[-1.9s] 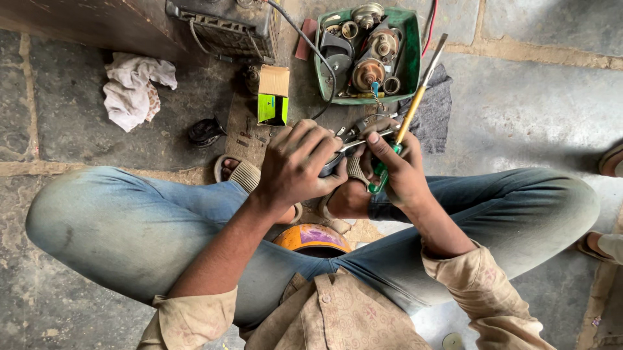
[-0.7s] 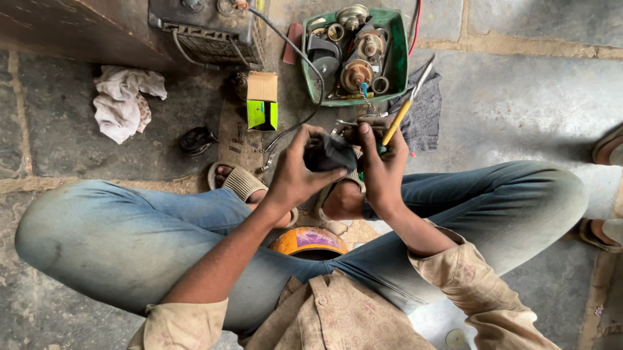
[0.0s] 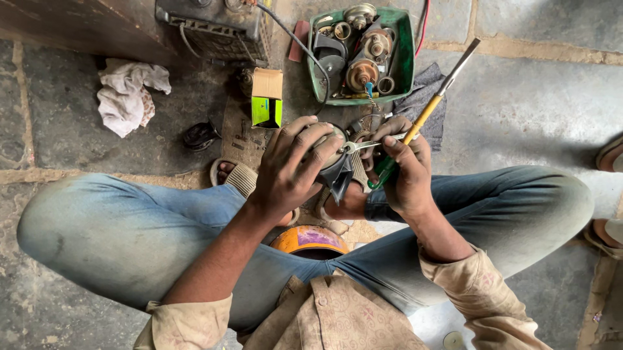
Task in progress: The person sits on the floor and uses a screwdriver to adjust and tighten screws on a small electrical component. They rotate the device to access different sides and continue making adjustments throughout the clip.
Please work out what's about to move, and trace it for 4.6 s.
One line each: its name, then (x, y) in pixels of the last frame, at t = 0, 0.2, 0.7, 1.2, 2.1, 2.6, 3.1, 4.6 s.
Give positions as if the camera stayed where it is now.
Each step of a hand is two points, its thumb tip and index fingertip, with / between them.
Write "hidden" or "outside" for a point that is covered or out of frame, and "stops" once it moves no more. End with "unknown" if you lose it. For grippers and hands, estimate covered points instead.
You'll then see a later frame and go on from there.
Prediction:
black and silver vehicle horn: (329, 158) (327, 158) (326, 152) (330, 156) (330, 164) (308, 146) (356, 162) (313, 143)
green and yellow screwdriver: (423, 116) (416, 114) (398, 129) (353, 190) (407, 125) (446, 130) (422, 121) (385, 159)
small steel wrench: (380, 142) (378, 140) (379, 144) (359, 163) (365, 143) (402, 120) (385, 126) (354, 150)
left hand: (335, 165)/(338, 138) (323, 154)/(337, 137) (331, 155)/(340, 144) (331, 160)/(339, 146) (329, 163)/(339, 139) (335, 151)/(314, 116) (360, 213)/(361, 133) (333, 150)/(324, 118)
right hand: (390, 139)/(381, 137) (385, 137)/(377, 135) (373, 144)/(371, 138) (355, 170)/(362, 160) (372, 141)/(367, 140) (405, 124)/(401, 121) (395, 126)/(393, 122) (357, 156)/(359, 148)

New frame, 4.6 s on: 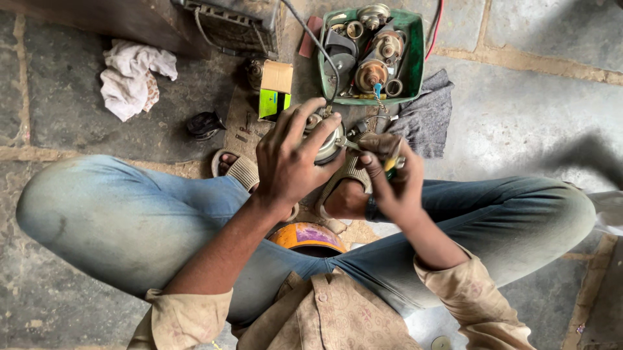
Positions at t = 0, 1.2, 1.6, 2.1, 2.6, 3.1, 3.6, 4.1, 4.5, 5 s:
black and silver vehicle horn: (322, 139) (325, 141) (329, 146) (332, 139) (344, 165) (330, 152) (331, 161) (332, 163) (314, 134) (291, 120)
green and yellow screwdriver: (392, 160) (412, 130) (411, 146) (445, 159) (406, 137) (421, 136) (411, 135) (400, 171) (433, 128) (311, 166)
small steel wrench: (362, 149) (372, 143) (373, 148) (401, 145) (383, 136) (387, 138) (374, 147) (371, 159) (398, 122) (347, 153)
left hand: (341, 148)/(335, 115) (342, 154)/(338, 121) (345, 162)/(344, 128) (361, 155)/(337, 100) (354, 162)/(337, 143) (353, 157)/(329, 124) (347, 162)/(346, 137) (359, 172)/(346, 141) (331, 135)/(320, 115) (270, 106)/(280, 97)
right hand: (365, 156)/(368, 147) (379, 143)/(372, 138) (374, 149)/(370, 143) (405, 148)/(399, 140) (380, 138)/(379, 134) (389, 139)/(383, 135) (380, 144)/(374, 143) (368, 160)/(372, 156) (396, 123)/(391, 127) (301, 162)/(323, 165)

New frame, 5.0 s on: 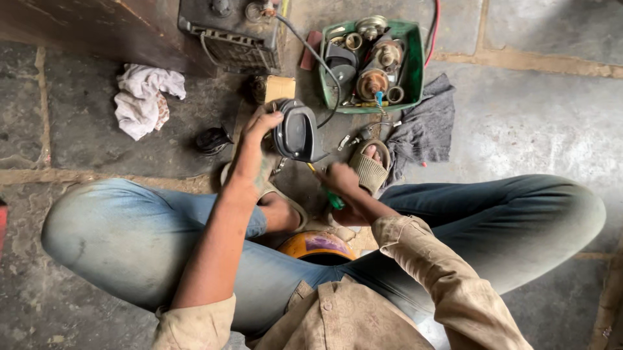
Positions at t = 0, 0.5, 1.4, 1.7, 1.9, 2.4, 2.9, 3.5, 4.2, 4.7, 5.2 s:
black and silver vehicle horn: (295, 131) (306, 148) (244, 76) (255, 58) (266, 41) (286, 65) (280, 150) (318, 165) (317, 168) (309, 157) (308, 155)
green and yellow screwdriver: (317, 175) (296, 188) stops
small steel wrench: (352, 162) (324, 182) stops
red cable: (435, 31) (435, 31) outside outside outside outside (344, 38) (406, 42) (449, 50) (457, 44) (454, 40)
dark grey cable: (326, 68) (326, 68) (326, 68) (326, 68) (326, 68) (326, 68) (326, 68) (382, 43) (391, 49) (398, 45) (393, 48)
left hand: (274, 119)/(284, 110) (292, 122)/(303, 122) (269, 104)/(254, 58) (263, 91)/(260, 37) (274, 75)/(269, 11) (298, 90)/(296, 62) (278, 132)/(284, 132) (330, 160)/(328, 143) (319, 140)/(314, 136) (317, 143)/(321, 131) (312, 122)/(329, 120)
right hand: (307, 171)/(329, 174) (336, 104)/(330, 117) (421, 52)/(430, 68) (427, 55)/(434, 62) (457, 37)/(452, 45) (341, 42)/(325, 75) (275, 120)/(266, 127) (352, 110)/(354, 129) (352, 124)/(345, 131) (353, 119)/(350, 132) (345, 116)/(340, 128)

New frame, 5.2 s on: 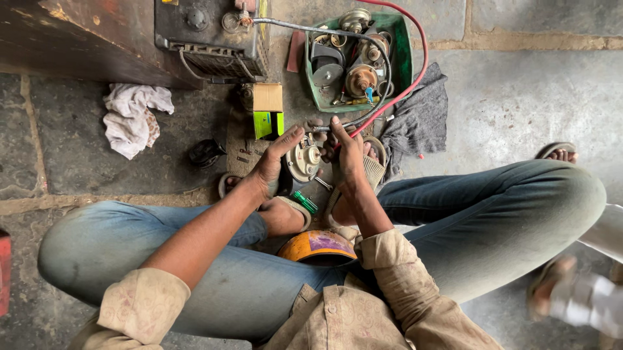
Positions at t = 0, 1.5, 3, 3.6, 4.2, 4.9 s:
red cable: (426, 54) (431, 45) (429, 55) (428, 60) (420, 73) (402, 79)
dark grey cable: (378, 45) (364, 53) (354, 60) (353, 61) (358, 61) (352, 61)
right hand: (336, 117)/(332, 129) (323, 124)/(329, 119) (313, 124)/(320, 121) (312, 125)/(319, 123) (341, 110)/(340, 113) (295, 185)/(300, 173)

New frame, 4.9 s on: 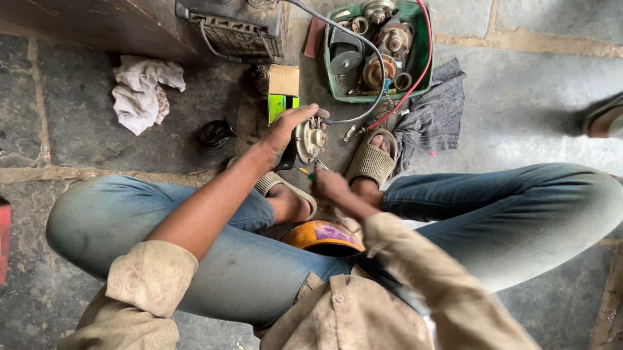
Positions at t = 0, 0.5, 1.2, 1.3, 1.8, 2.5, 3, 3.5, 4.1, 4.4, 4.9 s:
green and yellow screwdriver: (306, 172) (372, 165) (364, 169) (364, 168) (366, 168) (365, 168) (357, 182) (362, 180) (355, 180) (338, 158) (335, 143)
dark grey cable: (375, 49) (377, 55) (375, 58) (376, 57) (376, 57) (375, 57) (386, 57) (384, 56) (386, 56) (382, 53) (375, 50)
left hand: (314, 105)/(327, 115) (315, 107)/(328, 118) (315, 112)/(326, 122) (314, 112)/(326, 121) (315, 112)/(327, 122) (315, 112)/(325, 121) (318, 121)/(327, 128) (318, 120)/(327, 126) (315, 113)/(326, 118) (326, 112)/(335, 119) (326, 105)/(337, 116)
right hand: (304, 173)/(310, 162) (398, 186)/(403, 166) (393, 188)/(395, 165) (392, 187)/(395, 164) (393, 187)/(395, 164) (396, 188)/(394, 163) (385, 193)/(381, 196) (385, 202)/(383, 177) (371, 187)/(358, 198) (343, 156)/(347, 149) (380, 85)/(380, 91)

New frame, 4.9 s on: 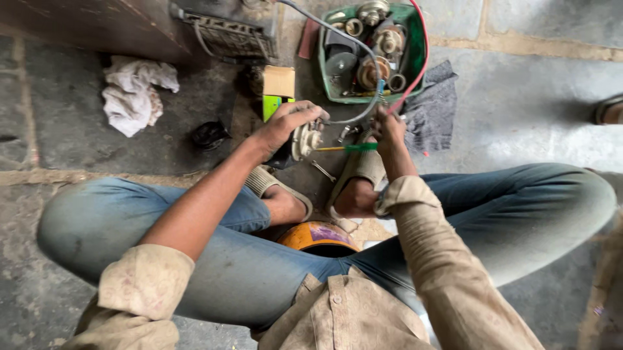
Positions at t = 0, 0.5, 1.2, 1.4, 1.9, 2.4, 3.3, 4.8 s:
red cable: (426, 53) (452, 58) (436, 63) (436, 63) (438, 64) (439, 64) (452, 59) (454, 65)
dark grey cable: (370, 52) (381, 41) (382, 53) (382, 53) (384, 54) (383, 53) (382, 45) (371, 44)
right hand: (375, 86)/(375, 93) (384, 89)/(381, 92) (371, 93)/(368, 96) (371, 95)/(368, 98) (369, 94)/(367, 96) (366, 91)/(365, 91) (373, 92)/(366, 97) (324, 107)/(335, 99)

